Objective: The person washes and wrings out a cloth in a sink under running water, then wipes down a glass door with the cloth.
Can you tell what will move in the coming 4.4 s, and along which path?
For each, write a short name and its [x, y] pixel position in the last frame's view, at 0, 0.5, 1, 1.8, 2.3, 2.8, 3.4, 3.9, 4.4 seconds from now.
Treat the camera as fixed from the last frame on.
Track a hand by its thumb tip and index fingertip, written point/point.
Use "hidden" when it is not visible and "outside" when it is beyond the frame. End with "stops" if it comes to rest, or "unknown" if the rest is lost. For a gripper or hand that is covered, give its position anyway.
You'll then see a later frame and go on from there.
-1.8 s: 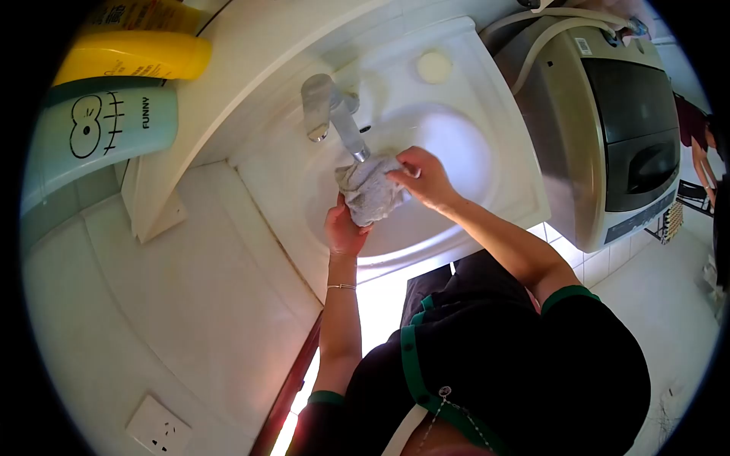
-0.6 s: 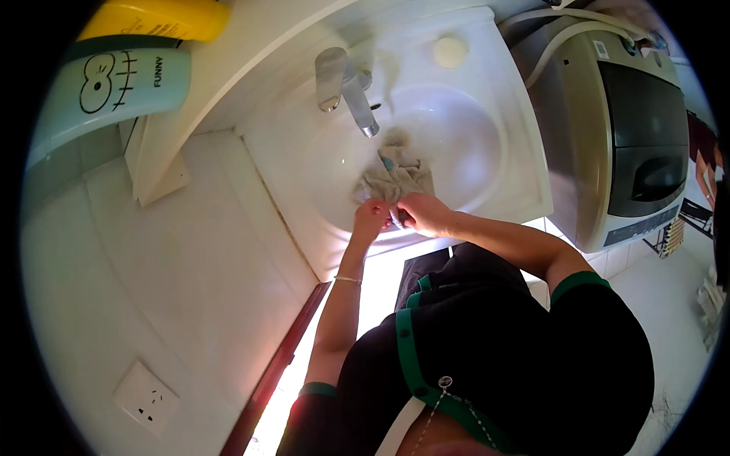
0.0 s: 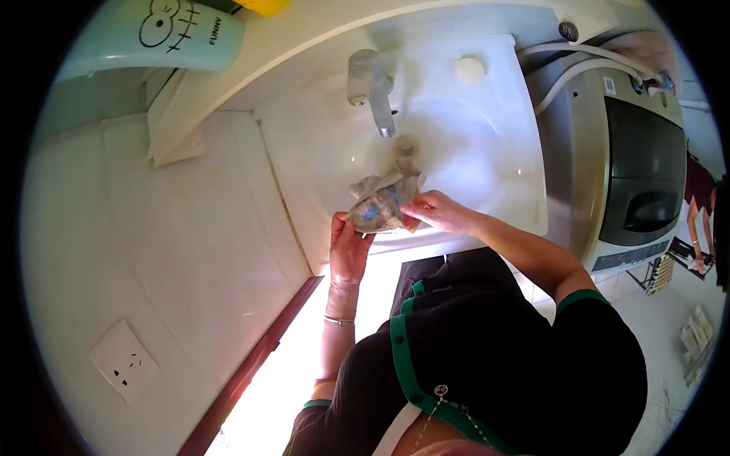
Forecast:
grey cloth with blue patches: [384, 204] [385, 204] [393, 162] [390, 160] [404, 176] [394, 172] [398, 158] [403, 178] [393, 174]
left hand: [350, 221]/[350, 216] [350, 205]/[351, 203] [378, 168]/[369, 161] [380, 164]/[377, 160] [385, 162]/[381, 153] [384, 154]/[384, 150] [380, 162]/[377, 155] [392, 160]/[381, 149] [375, 163]/[376, 153]
right hand: [402, 216]/[409, 222] [435, 175]/[440, 169] [403, 161]/[398, 136] [410, 142]/[416, 132] [370, 170]/[375, 160] [377, 186]/[378, 174] [412, 139]/[415, 121] [372, 167]/[375, 161] [378, 184]/[381, 171]

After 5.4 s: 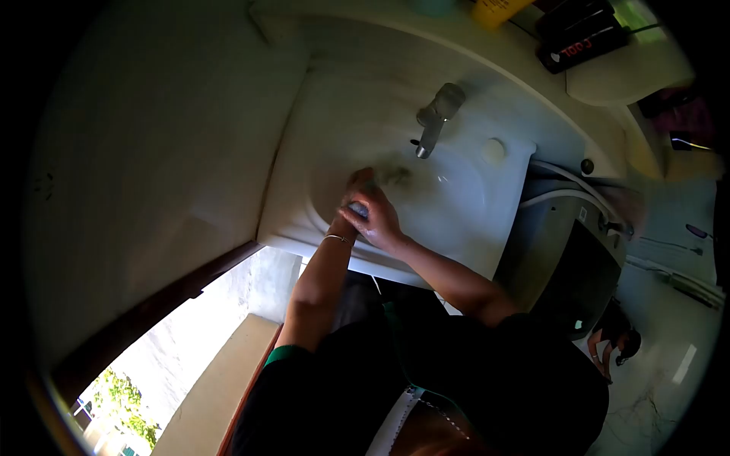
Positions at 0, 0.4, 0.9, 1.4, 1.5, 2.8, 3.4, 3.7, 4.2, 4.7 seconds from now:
grey cloth with blue patches: [358, 210] [387, 184] [365, 186] [379, 175] [361, 181] [354, 187] [364, 219] [363, 202] [353, 193] [347, 235]
left hand: [378, 189]/[372, 170] [359, 170]/[355, 167] [373, 173]/[374, 174] [361, 170]/[358, 171] [356, 167]/[367, 174] [324, 162]/[343, 158] [351, 191]/[383, 172] [345, 187]/[382, 183] [337, 187]/[366, 201] [349, 233]/[352, 202]
right hand: [349, 210]/[357, 201] [414, 174]/[426, 160] [364, 182]/[367, 175] [384, 184]/[394, 172] [353, 189]/[363, 177] [381, 214]/[397, 161] [375, 196]/[356, 168] [367, 174]/[347, 144] [366, 196]/[335, 172] [372, 240]/[341, 220]

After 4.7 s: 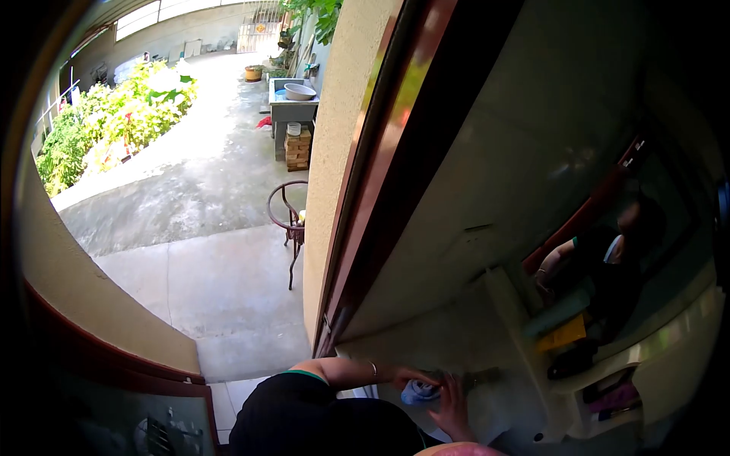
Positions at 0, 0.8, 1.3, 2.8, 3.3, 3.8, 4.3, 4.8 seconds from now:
grey cloth with blue patches: [420, 393] [418, 402] [434, 406] [425, 401] [423, 399] [433, 424] [440, 435] [448, 436]
left hand: [414, 394]/[434, 382] [416, 416]/[433, 406] [422, 410]/[439, 398] [418, 401]/[435, 402] [415, 397]/[431, 400] [423, 428]/[424, 416] [449, 411]/[446, 418] [453, 430]/[452, 429]
right hand: [429, 405]/[441, 382] [426, 412]/[441, 405] [423, 413]/[428, 407] [407, 393]/[412, 395] [409, 395]/[411, 396] [424, 426]/[441, 421] [439, 440]/[443, 438] outside

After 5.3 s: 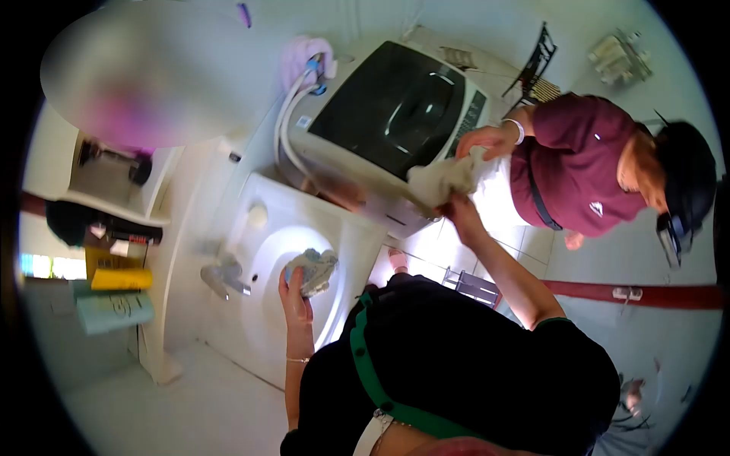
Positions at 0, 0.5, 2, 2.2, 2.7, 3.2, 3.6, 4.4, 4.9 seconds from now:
grey cloth with blue patches: [311, 271] [265, 324] [360, 112] stops
beige cloth with dark stripe: [445, 180] [279, 282] [284, 317] [283, 291] [283, 304] [287, 280] [287, 309] [291, 305] [293, 286]
left hand: [300, 270]/[299, 261] [249, 328]/[241, 319] [277, 341]/[284, 326] [285, 319]/[276, 321] [268, 320]/[273, 316] [270, 304]/[273, 301] [267, 324]/[269, 312] [273, 317]/[280, 307] [270, 312]/[276, 305]
right hand: [447, 194]/[439, 193] [321, 295]/[298, 274] [262, 323]/[260, 323] [277, 269]/[274, 264] [280, 307]/[278, 310] [275, 282]/[275, 275] [287, 325]/[275, 322] [286, 320]/[276, 320] [276, 277]/[267, 267]

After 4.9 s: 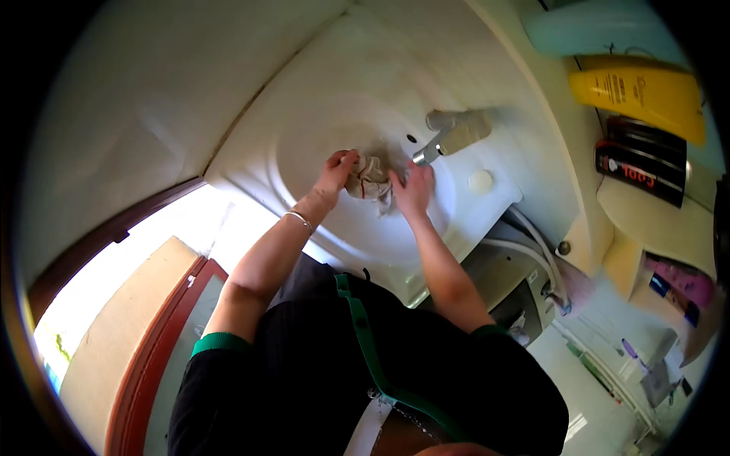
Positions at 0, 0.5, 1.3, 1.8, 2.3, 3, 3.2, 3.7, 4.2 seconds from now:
beige cloth with dark stripe: [371, 182] [343, 191] [348, 185] [348, 187] [341, 183] [367, 194] [376, 171] [342, 164] [375, 159]
left hand: [352, 150]/[355, 153] [358, 161]/[361, 150] [340, 171]/[336, 169] [328, 188]/[324, 177] [315, 187]/[314, 176] [362, 165]/[366, 162] [348, 145]/[348, 133] [339, 147]/[358, 147] [349, 146]/[365, 148]
right hand: [395, 172]/[410, 165] [329, 177]/[339, 170] [498, 133]/[502, 132] [385, 166]/[386, 159] [378, 164]/[379, 157] [384, 179]/[365, 178] [407, 173]/[405, 174] [336, 186]/[345, 170] [343, 182]/[352, 169]

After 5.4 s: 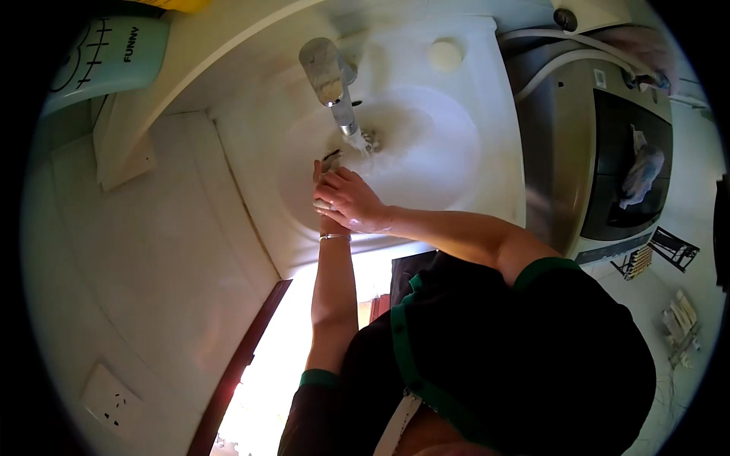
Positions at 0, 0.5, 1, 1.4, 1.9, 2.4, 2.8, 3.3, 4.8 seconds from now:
beige cloth with dark stripe: [331, 168] [361, 154] [368, 177] [350, 184] [347, 159] [355, 171] [372, 172] [331, 185] [348, 161]
left hand: [321, 174]/[337, 158] [345, 175]/[348, 174] [328, 191]/[331, 184] [282, 224]/[279, 217] [330, 162]/[334, 155] [330, 153]/[347, 146] [341, 162]/[346, 158] [318, 174]/[326, 156] [328, 151]/[340, 136]
right hand: [326, 209]/[319, 198] [377, 170]/[385, 158] [381, 164]/[388, 163] [422, 132]/[431, 129] [359, 169]/[350, 156] [344, 149]/[345, 145] [376, 147]/[375, 133] [328, 204]/[328, 181] [344, 141]/[347, 136]

